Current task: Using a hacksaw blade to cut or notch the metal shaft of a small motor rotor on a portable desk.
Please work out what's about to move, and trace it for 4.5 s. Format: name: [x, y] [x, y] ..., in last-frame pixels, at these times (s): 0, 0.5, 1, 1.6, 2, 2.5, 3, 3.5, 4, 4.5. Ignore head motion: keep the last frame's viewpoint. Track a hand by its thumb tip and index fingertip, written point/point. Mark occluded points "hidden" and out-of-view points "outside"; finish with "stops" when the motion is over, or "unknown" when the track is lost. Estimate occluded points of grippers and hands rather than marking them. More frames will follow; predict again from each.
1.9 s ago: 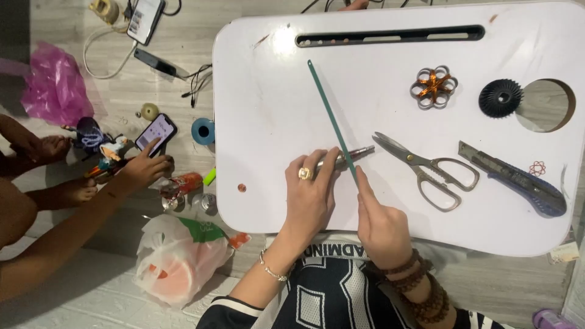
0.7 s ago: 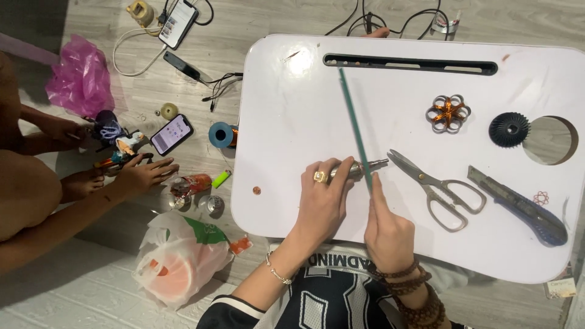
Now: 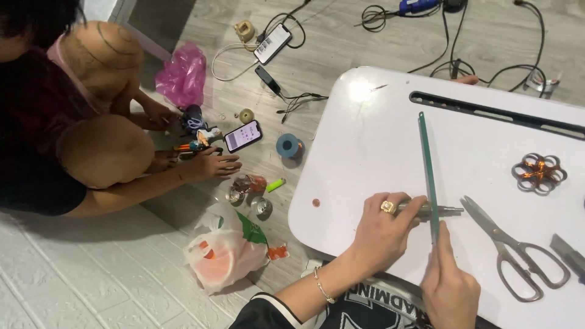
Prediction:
green hacksaw blade: [429, 178] [437, 176] [435, 182] [432, 190] [429, 164] [436, 160] [432, 167] [437, 167] [434, 184] [435, 159]

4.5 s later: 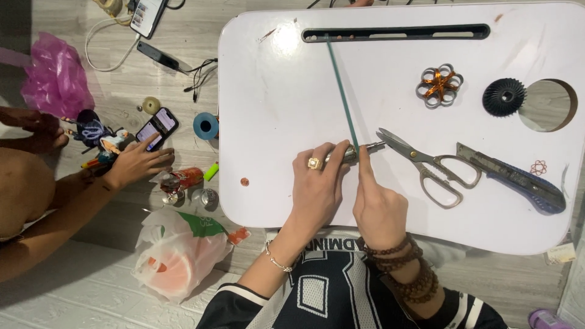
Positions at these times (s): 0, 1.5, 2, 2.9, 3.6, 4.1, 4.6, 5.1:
green hacksaw blade: [344, 101] [337, 101] [343, 108] [418, 159] [463, 154] [424, 157] [430, 150] [446, 142]
metal motor rotor with shaft: [349, 154] [351, 152] [349, 154] [347, 155] [349, 192] [346, 191] [342, 186] [348, 172]
left hand: [350, 164]/[348, 139] [351, 164]/[350, 140] [351, 162]/[348, 138] [344, 170]/[347, 146] [348, 194]/[347, 182] [346, 197]/[342, 179] [345, 195]/[338, 173] [352, 185]/[341, 164]
right hand: [366, 176]/[365, 146] [369, 177]/[363, 148] [371, 190]/[365, 160] [423, 244]/[426, 216] [432, 232]/[426, 224] [426, 228]/[419, 219] [425, 226]/[420, 218] [445, 227]/[443, 213]

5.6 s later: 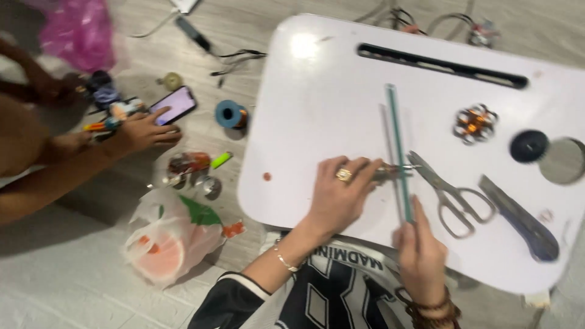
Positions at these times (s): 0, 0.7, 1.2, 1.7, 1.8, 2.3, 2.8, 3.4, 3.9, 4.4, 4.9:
green hacksaw blade: [399, 154] [394, 140] [389, 131] [386, 136] [388, 138] [390, 129] [385, 137] [383, 151] [383, 147] [381, 134] [379, 128]
right hand: [407, 226]/[414, 197] [401, 208]/[403, 177] [402, 201]/[398, 171] [399, 207]/[400, 175] [399, 210]/[401, 177] [401, 197]/[398, 168] [398, 206]/[396, 176] [392, 224]/[396, 194] [399, 217]/[395, 187] [399, 203]/[396, 173] [391, 198]/[393, 167]

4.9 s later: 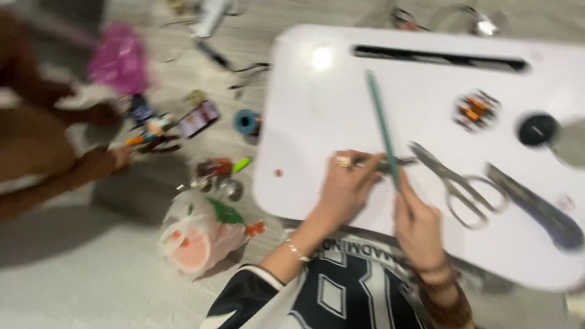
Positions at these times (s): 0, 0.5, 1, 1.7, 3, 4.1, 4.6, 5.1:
green hacksaw blade: [384, 131] [385, 133] [385, 136] [380, 118] [390, 131] [390, 128] [392, 125] [406, 131]
right hand: [399, 200]/[399, 169] [402, 199]/[402, 169] [398, 198]/[399, 169] [399, 184]/[400, 157] [407, 194]/[404, 166] [406, 200]/[403, 172] [407, 200]/[406, 176] [415, 211]/[415, 187]

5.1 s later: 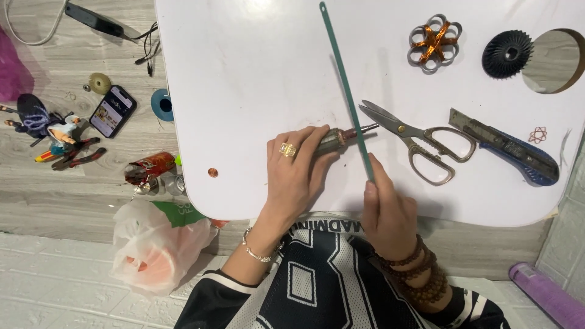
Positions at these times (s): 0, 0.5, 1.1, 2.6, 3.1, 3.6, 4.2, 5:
green hacksaw blade: [348, 93] [343, 103] [325, 92] [345, 97] [335, 83] [336, 85] [332, 89] [334, 91]
metal motor rotor with shaft: [333, 140] [332, 144] [332, 139] [344, 145] stops
left hand: [340, 152]/[329, 125] [341, 154]/[330, 126] [340, 150]/[330, 123] [344, 153]/[339, 130] [352, 156]/[343, 131] [348, 157]/[345, 131] [357, 160]/[347, 135] [358, 157]/[345, 132]
right hand: [373, 185]/[369, 157] [375, 187]/[369, 168] [362, 182]/[357, 144] [377, 187]/[375, 147] [372, 176]/[365, 137] [374, 178]/[369, 138] [369, 174]/[363, 140] [371, 179]/[367, 148]

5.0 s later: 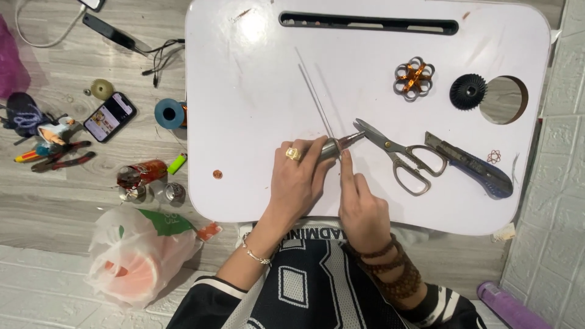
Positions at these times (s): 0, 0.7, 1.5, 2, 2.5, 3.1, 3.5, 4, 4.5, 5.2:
green hacksaw blade: [318, 102] [328, 117] [320, 102] [347, 89] [388, 98] [375, 103] [373, 104] [368, 101] stops
metal motor rotor with shaft: [328, 149] [329, 144] [327, 144] [326, 151] [319, 155] [321, 165] [322, 165] [332, 165] [339, 160] [339, 160]
left hand: [337, 157]/[327, 136] [337, 155]/[326, 133] [335, 154]/[323, 133] [334, 162]/[323, 139] [327, 167]/[316, 142] [328, 176]/[321, 152] [329, 175]/[322, 154] [333, 170]/[330, 156] [333, 163]/[338, 157] [333, 163]/[339, 156]
right hand: [347, 179]/[344, 151] [357, 192]/[345, 166] [349, 182]/[338, 154] [369, 171]/[364, 145] [391, 173]/[393, 149] [383, 172]/[387, 150] [384, 168]/[389, 150] [364, 187]/[377, 175] [351, 167]/[355, 151] [353, 167]/[353, 154]

